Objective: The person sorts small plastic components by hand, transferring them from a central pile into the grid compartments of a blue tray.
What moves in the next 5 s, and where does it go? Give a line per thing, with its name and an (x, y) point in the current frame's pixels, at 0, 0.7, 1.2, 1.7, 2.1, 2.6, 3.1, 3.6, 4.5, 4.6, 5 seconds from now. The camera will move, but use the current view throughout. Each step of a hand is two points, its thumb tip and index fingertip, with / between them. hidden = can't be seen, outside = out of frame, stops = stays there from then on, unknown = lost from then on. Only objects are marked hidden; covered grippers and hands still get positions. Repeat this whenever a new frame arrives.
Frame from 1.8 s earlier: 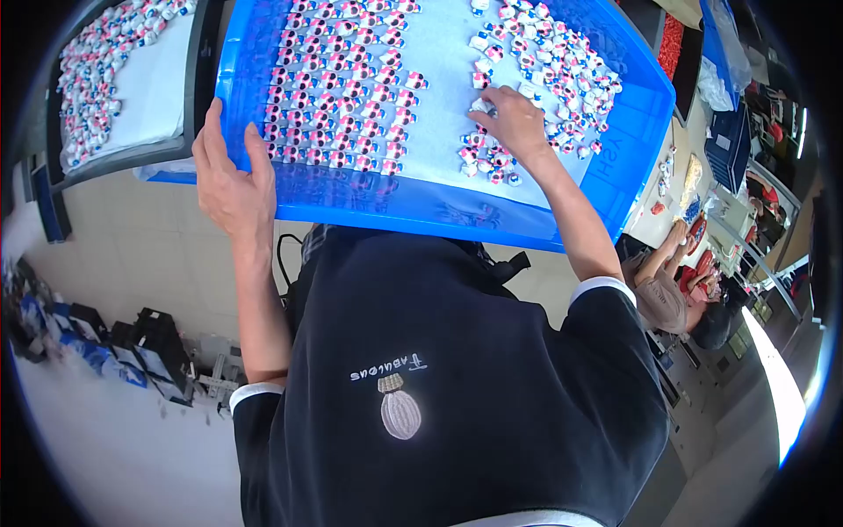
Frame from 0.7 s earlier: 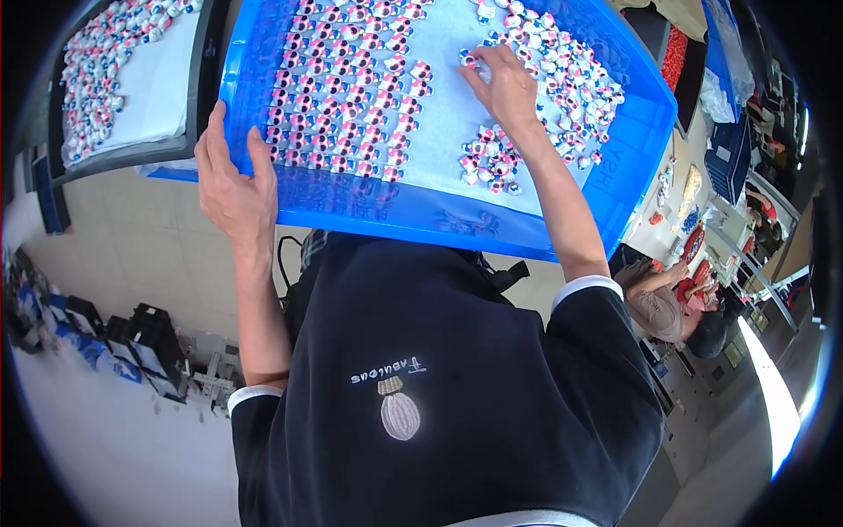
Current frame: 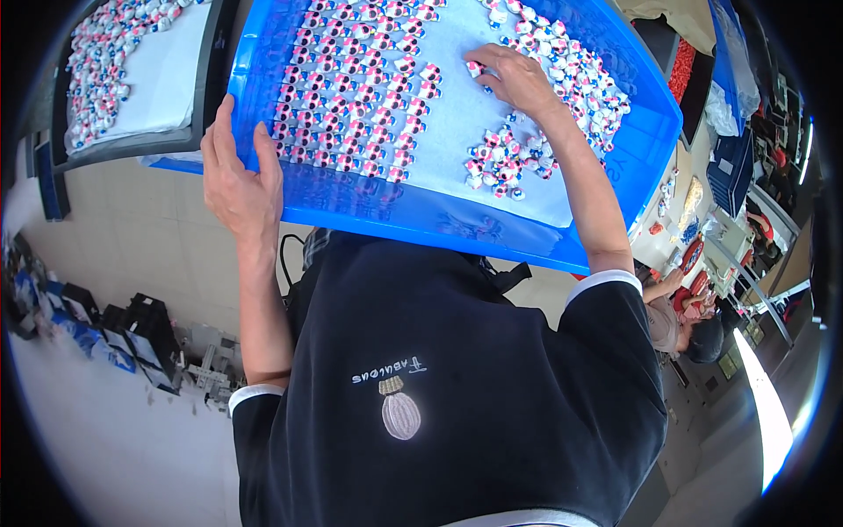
small white, pink and blue plastic figure: (474, 67) (438, 52) stops
small white, pink and blue plastic figure: hidden hidden (481, 38) (442, 34) stops
small white, pink and blue plastic figure: hidden hidden hidden hidden (505, 43) (461, 19) (448, 25) stops
small white, pink and blue plastic figure: hidden hidden hidden hidden hidden hidden (510, 68) (499, 49) (455, 10) stops
small white, pink and blue plastic figure: hidden hidden hidden hidden hidden hidden hidden (497, 18) (498, 12) (489, 4) outside
right hand: (476, 77)/(468, 55) (508, 91)/(502, 72) (481, 46)/(470, 26) (455, 39)/(451, 26) (505, 49)/(509, 37) (465, 22)/(469, 19) (491, 34)/(493, 15) (495, 59)/(497, 40) (483, 20)/(503, 9) (476, 12)/outside (476, 4)/outside

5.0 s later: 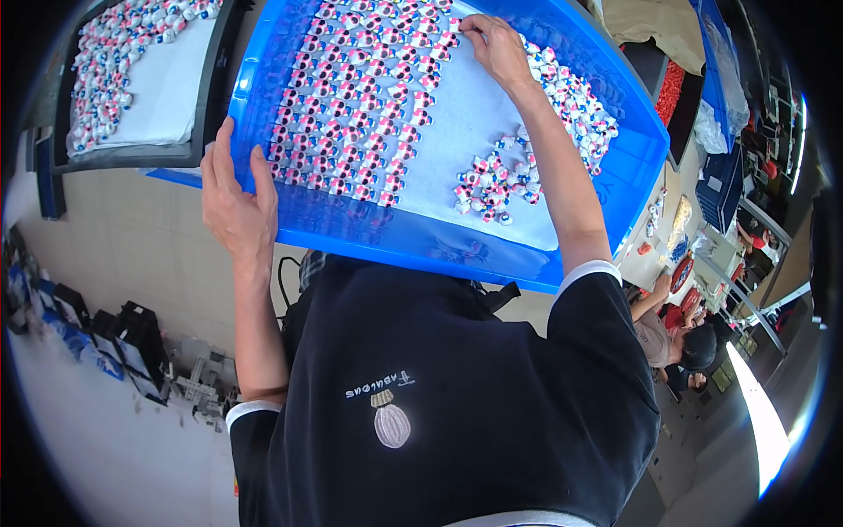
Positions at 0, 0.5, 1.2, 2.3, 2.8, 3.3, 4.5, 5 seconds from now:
small white, pink and blue plastic figure: hidden (482, 26) (457, 6) hidden hidden hidden hidden hidden
right hand: (469, 31)/(466, 20) (478, 32)/(486, 17) (474, 13)/(467, 3) (438, 120)/(441, 113) (441, 133)/(443, 121) (422, 199)/(412, 181) (425, 130)/(422, 109) (432, 95)/(433, 74)

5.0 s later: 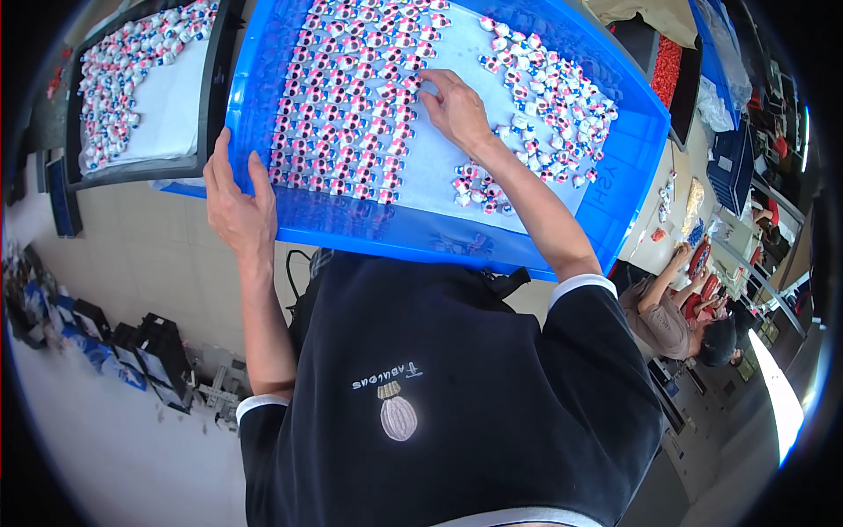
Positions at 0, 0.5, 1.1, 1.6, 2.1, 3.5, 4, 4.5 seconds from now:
small white, pink and blue plastic figure: hidden hidden (460, 169) (428, 171) (417, 194) (405, 199) stops
small white, pink and blue plastic figure: hidden hidden hidden hidden hidden hidden (464, 198) (426, 161)
right hand: (424, 93)/(422, 73) (445, 76)/(444, 54) (471, 169)/(456, 158) (424, 182)/(429, 169) (422, 200)/(421, 186) (417, 197)/(415, 167) (473, 199)/(463, 183) (427, 165)/(421, 152)

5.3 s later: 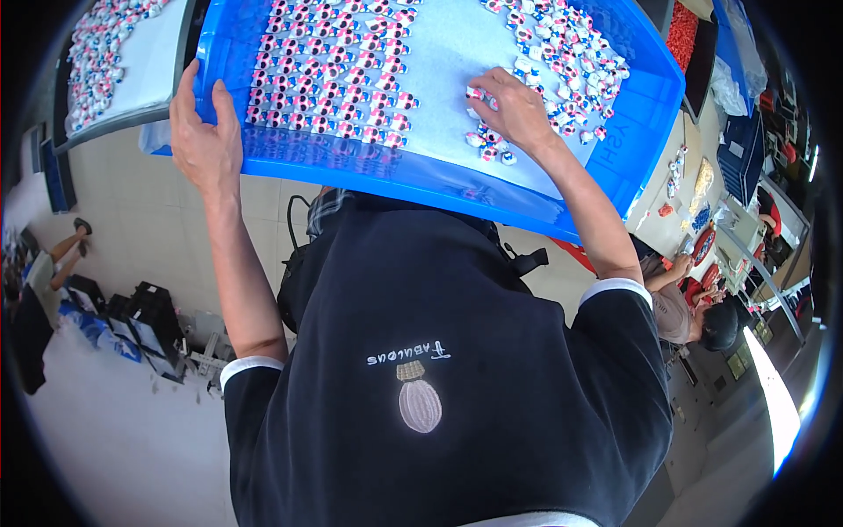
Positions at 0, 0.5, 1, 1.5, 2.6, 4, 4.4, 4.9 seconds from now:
small white, pink and blue plastic figure: (474, 92) (420, 79) (412, 88) stops
small white, pink and blue plastic figure: hidden hidden (494, 69) (459, 71) (420, 69) stops
small white, pink and blue plastic figure: hidden hidden hidden hidden (457, 50) (420, 52) stops
small white, pink and blue plastic figure: hidden hidden hidden hidden hidden (439, 26) (429, 36) (424, 34)
right hand: (475, 100)/(474, 85) (422, 86)/(419, 71) (477, 80)/(479, 63) (451, 77)/(465, 71) (454, 58)/(458, 40) (434, 33)/(439, 22) (441, 44)/(442, 32) (434, 55)/(436, 35)

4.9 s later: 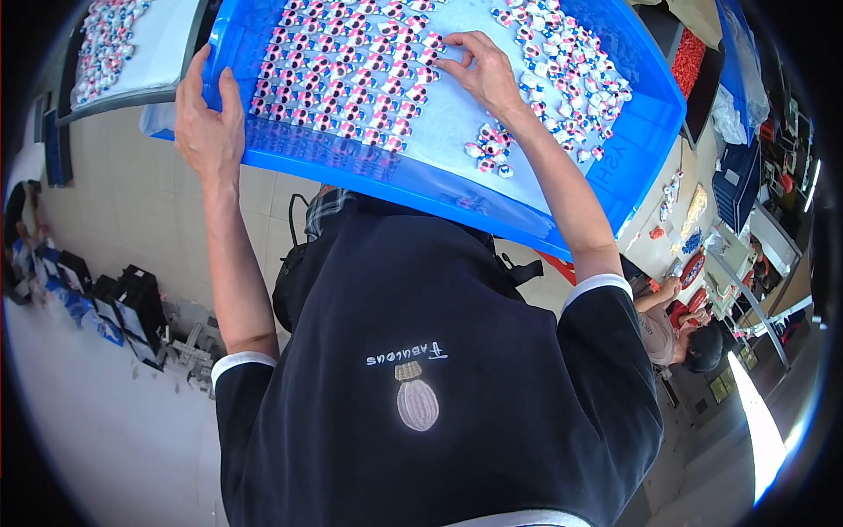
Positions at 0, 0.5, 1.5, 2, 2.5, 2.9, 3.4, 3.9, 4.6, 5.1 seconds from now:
small white, pink and blue plastic figure: hidden hidden hidden (491, 101) (443, 34) stops
small white, pink and blue plastic figure: hidden hidden hidden hidden hidden (486, 125) (449, 22) stops
small white, pink and blue plastic figure: hidden hidden hidden hidden hidden (500, 18) (477, 7) (477, 5) (451, 5) (453, 9)
right hand: (442, 63)/(446, 44) (423, 100)/(426, 74) (461, 113)/(462, 95) (492, 108)/(485, 90) (458, 51)/(464, 33) (482, 129)/(488, 115) (474, 22)/(466, 4) (475, 16)/outside (458, 11)/outside outside

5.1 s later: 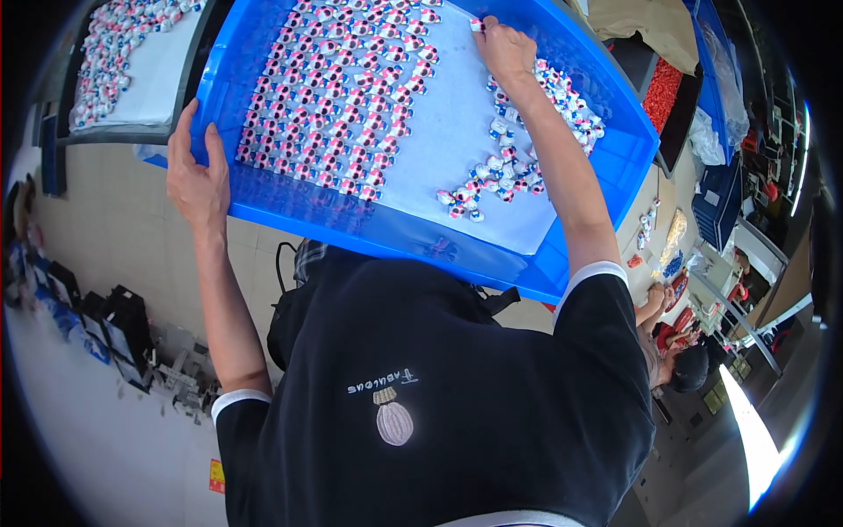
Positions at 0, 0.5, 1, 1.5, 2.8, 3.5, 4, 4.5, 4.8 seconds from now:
small white, pink and blue plastic figure: (477, 25) (465, 32) (449, 39) (438, 42) stops
small white, pink and blue plastic figure: hidden (485, 33) hidden hidden (447, 28) stops
small white, pink and blue plastic figure: hidden hidden hidden hidden (489, 44) (466, 34) (463, 21) (453, 16) (453, 16)
right hand: (473, 34)/(488, 30) (480, 40)/(492, 30) (453, 40)/(444, 24) (464, 40)/(458, 21) (482, 44)/(491, 37) (464, 41)/(473, 33) (465, 30)/(474, 21) (464, 36)/(469, 29) (492, 80)/(494, 67)

